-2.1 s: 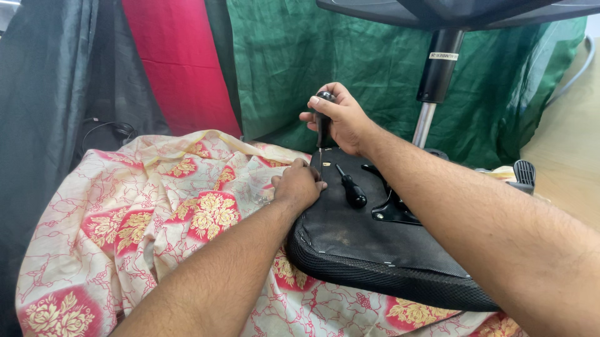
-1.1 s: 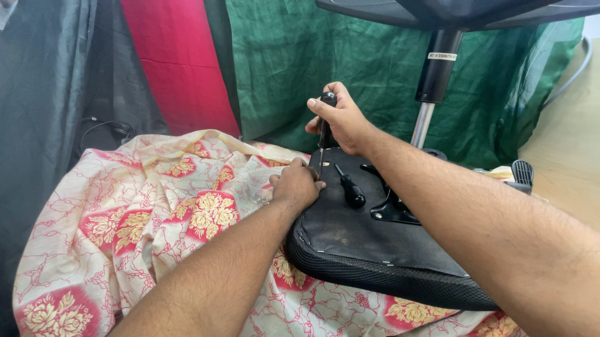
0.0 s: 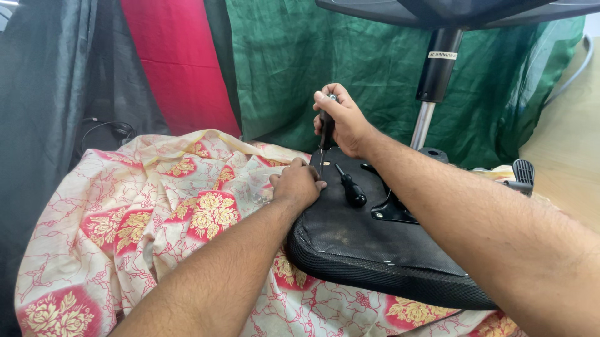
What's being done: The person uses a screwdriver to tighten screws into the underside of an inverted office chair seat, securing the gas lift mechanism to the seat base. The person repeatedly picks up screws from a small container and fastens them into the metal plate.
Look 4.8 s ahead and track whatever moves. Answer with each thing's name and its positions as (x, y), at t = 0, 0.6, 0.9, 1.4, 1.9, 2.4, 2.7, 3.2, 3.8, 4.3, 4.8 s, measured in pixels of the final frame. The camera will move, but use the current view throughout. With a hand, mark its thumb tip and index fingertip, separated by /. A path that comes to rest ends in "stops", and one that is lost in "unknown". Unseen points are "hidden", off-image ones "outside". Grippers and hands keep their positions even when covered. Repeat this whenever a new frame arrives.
left hand: (325, 185)/(318, 181) (326, 187)/(318, 183) (327, 188)/(318, 184) (326, 188)/(319, 182) (329, 191)/(317, 184) stops
right hand: (320, 95)/(321, 96) (319, 92)/(325, 95) (329, 110)/(331, 96) (326, 106)/(331, 93) (333, 108)/(332, 94) (327, 108)/(330, 93) (323, 105)/(329, 89) (326, 98)/(319, 89) (326, 109)/(315, 93) (316, 105)/(325, 97) (309, 104)/(321, 100)

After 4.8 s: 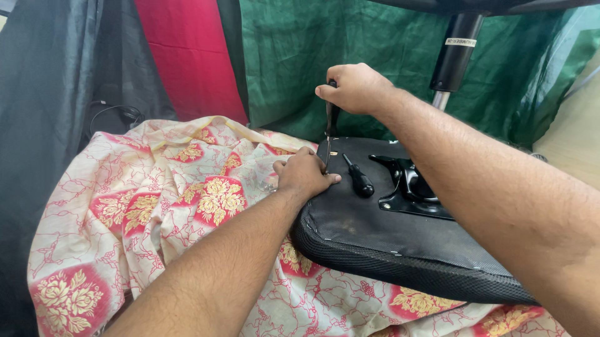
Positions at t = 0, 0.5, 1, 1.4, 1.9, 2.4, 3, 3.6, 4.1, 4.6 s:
black-handled screwdriver: (332, 115) (340, 117) (342, 118) (342, 121) (348, 125) (366, 128) (363, 188) stops
left hand: (340, 182)/(324, 173) (341, 182)/(327, 175) (339, 181)/(325, 174) (339, 181)/(324, 173) (339, 182)/(324, 174) (330, 175)/(323, 169) (277, 182)/(278, 177) (271, 185)/(280, 185) (270, 190)/(280, 189) (271, 190)/(279, 188)
right hand: (320, 92)/(332, 89) (343, 107)/(338, 102) (342, 111)/(347, 100) (337, 111)/(346, 103) (346, 113)/(351, 105) (370, 120)/(378, 107) (370, 205)/(373, 180) (367, 206)/(371, 181) stops

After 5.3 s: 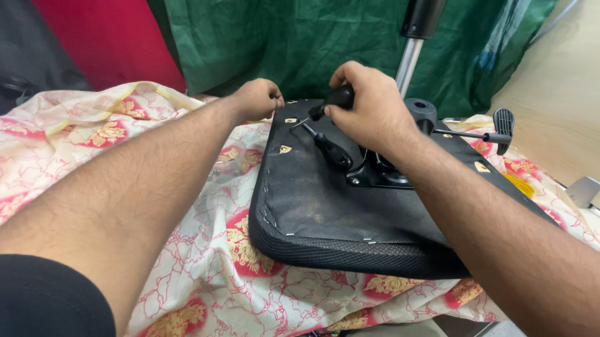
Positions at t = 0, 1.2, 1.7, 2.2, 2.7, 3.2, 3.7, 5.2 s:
black-handled screwdriver: (323, 109) (309, 51) (307, 47) (306, 45) (307, 47) (301, 50) stops
small metal screw: (275, 109) (299, 113) (296, 116) (295, 113) (294, 114) (294, 114) (292, 113) hidden
left hand: (276, 104)/(279, 106) (293, 123)/(292, 116) (293, 123)/(292, 116) (295, 123)/(292, 116) (295, 121)/(292, 115) (299, 119)/(291, 117) stops
right hand: (329, 108)/(337, 84) (306, 39)/(311, 9) (306, 33)/(311, 3) (304, 30)/(310, 1) (306, 32)/(312, 5) (303, 18)/(296, 10) (298, 23)/(303, 15) (299, 11)/(297, 22)

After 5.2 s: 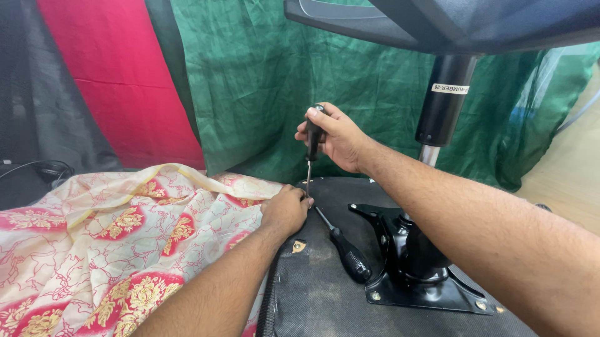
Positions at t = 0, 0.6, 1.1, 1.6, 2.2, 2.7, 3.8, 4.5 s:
right hand: (312, 109)/(310, 115) (310, 112)/(312, 116) (309, 111)/(310, 117) (314, 108)/(313, 116) (318, 104)/(311, 112) (324, 100)/(311, 115) (317, 104)/(299, 115) (309, 114)/(314, 114)

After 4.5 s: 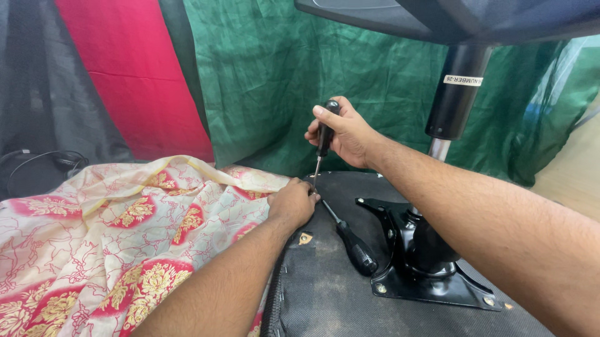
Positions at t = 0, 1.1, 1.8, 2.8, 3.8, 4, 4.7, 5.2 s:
right hand: (319, 107)/(324, 108) (333, 100)/(317, 107) (330, 99)/(322, 114) (325, 108)/(323, 112) (323, 107)/(325, 113) (330, 102)/(314, 108) (326, 107)/(321, 111) (332, 105)/(318, 111)

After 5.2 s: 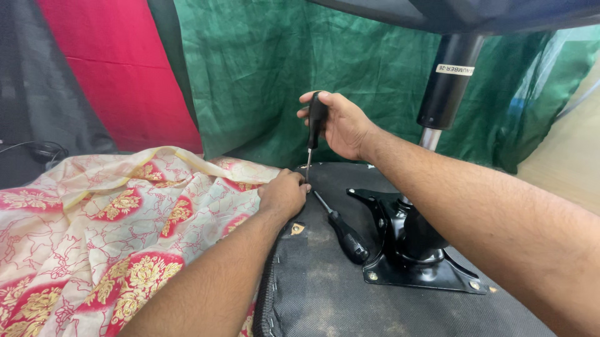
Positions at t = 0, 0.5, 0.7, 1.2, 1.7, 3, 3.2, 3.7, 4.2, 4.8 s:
right hand: (321, 94)/(307, 101) (319, 92)/(307, 103) (317, 96)/(315, 102) (316, 95)/(313, 102) (318, 92)/(318, 105) (318, 95)/(308, 108) (324, 90)/(320, 104) (322, 90)/(319, 101) (322, 91)/(317, 100) (320, 91)/(306, 103)

